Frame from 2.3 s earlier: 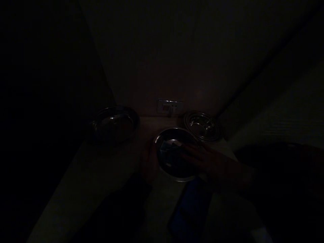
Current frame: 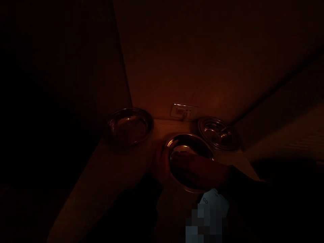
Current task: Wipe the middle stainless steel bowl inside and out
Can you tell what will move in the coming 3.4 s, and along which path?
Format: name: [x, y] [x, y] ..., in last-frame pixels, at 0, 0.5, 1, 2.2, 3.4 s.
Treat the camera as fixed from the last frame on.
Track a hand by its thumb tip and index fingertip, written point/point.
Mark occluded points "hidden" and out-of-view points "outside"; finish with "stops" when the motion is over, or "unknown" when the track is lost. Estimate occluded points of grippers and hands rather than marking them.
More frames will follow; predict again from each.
stainless steel bowl: [190, 163] [190, 159] [184, 169] [186, 161] [184, 160]
small dark wiping cloth: [177, 164] [179, 156] [171, 166] [178, 159] [172, 164]
left hand: [166, 145]/[170, 143] [164, 147]/[168, 146] [167, 141]/[170, 137] [160, 145]/[164, 144] [161, 146]/[163, 138]
right hand: [181, 172]/[170, 164] [181, 162]/[173, 152] [175, 177]/[165, 172] [180, 161]/[174, 156] [173, 170]/[166, 167]

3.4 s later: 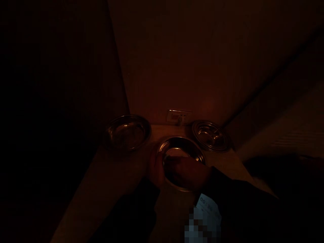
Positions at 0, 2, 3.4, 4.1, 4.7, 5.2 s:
small dark wiping cloth: [171, 167] hidden [173, 161] [176, 159] [175, 160] [175, 168]

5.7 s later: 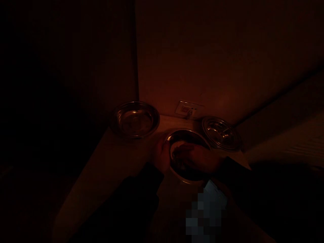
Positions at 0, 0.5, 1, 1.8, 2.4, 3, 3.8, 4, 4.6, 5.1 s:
stainless steel bowl: [189, 156] [187, 156] [187, 155] [188, 156] [188, 157] [188, 156] [190, 163] [191, 160] [189, 159] [189, 156]
small dark wiping cloth: [179, 158] [176, 154] [176, 150] [179, 154] [178, 156] [177, 152] [177, 165] [180, 153] [176, 160] [176, 151]
right hand: [180, 158]/[174, 161] [178, 156]/[171, 157] [177, 147]/[174, 147] [179, 154]/[177, 156] [178, 156]/[176, 158] [178, 150]/[176, 152] [180, 166]/[175, 167] [180, 154]/[177, 154] [177, 155]/[172, 157] [176, 153]/[172, 155]

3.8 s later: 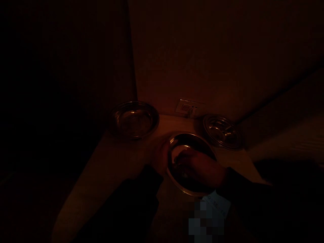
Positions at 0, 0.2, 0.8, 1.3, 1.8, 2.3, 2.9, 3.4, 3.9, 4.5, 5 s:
stainless steel bowl: [191, 163] [192, 160] [191, 159] [190, 156] [189, 157] [189, 158] stops
small dark wiping cloth: [179, 165] [181, 153] [177, 160] [177, 151] [176, 160] [177, 162] [179, 157] [180, 160] [179, 160] [177, 161] [177, 158]
left hand: [168, 140]/[175, 137] [168, 141]/[172, 138] [165, 141]/[169, 137] [164, 141]/[169, 137] [163, 141]/[168, 138] [165, 139]/[171, 136] [164, 141]/[167, 137] [165, 140]/[169, 138] stops
right hand: [181, 166]/[176, 167] [181, 154]/[178, 154] [178, 156]/[173, 157] [177, 153]/[173, 155] [177, 164]/[172, 168] [179, 168]/[174, 173] [183, 166]/[178, 162] [182, 163]/[177, 161] [183, 163]/[177, 160] stops

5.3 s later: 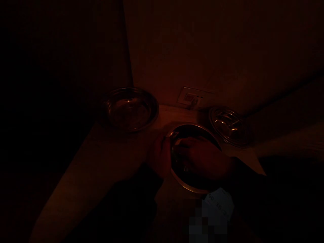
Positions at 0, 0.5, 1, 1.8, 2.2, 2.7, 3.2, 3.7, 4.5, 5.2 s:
small dark wiping cloth: [178, 155] [178, 158] [178, 157] [176, 161] [175, 157] [176, 159] [176, 158] [175, 158] [175, 156] [175, 154]
left hand: [166, 137]/[172, 135] [166, 137]/[171, 134] [165, 137]/[170, 135] [166, 135]/[174, 129] [164, 136]/[168, 131] [164, 136]/[167, 132] [164, 137]/[169, 133] [163, 137]/[166, 132] [165, 134]/[171, 130] [163, 135]/[168, 130]
right hand: [182, 160]/[176, 155] [181, 162]/[177, 157] [184, 168]/[175, 160] [178, 166]/[173, 164] [176, 158]/[174, 157] [176, 161]/[173, 161] [176, 160]/[173, 159] [176, 162]/[172, 161] [174, 157]/[172, 157] [174, 156]/[172, 155]

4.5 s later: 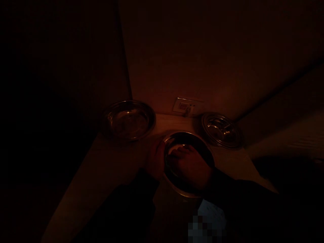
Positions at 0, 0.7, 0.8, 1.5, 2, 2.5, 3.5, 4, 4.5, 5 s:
stainless steel bowl: [188, 164] [187, 161] [185, 159] [186, 158] [186, 158] [185, 159] [183, 156] [182, 155] [185, 156] [187, 156]
small dark wiping cloth: [173, 161] [173, 159] [174, 151] [176, 151] [178, 149] [174, 165] [170, 161] [171, 160] [188, 135] [169, 145]
left hand: [162, 141]/[168, 137] [160, 142]/[165, 137] [161, 141]/[165, 136] [161, 141]/[164, 136] [160, 142]/[164, 136] [158, 142]/[162, 136] [156, 139]/[161, 134] [155, 139]/[159, 134] [158, 139]/[161, 133] [158, 139]/[161, 133]
right hand: [172, 162]/[170, 162] [172, 160]/[170, 161] [172, 149]/[173, 150] [175, 152]/[174, 152] [178, 148]/[178, 149] [172, 170]/[172, 171] [171, 162]/[169, 163] [174, 164]/[172, 165] [190, 138]/[186, 137] [170, 151]/[168, 150]

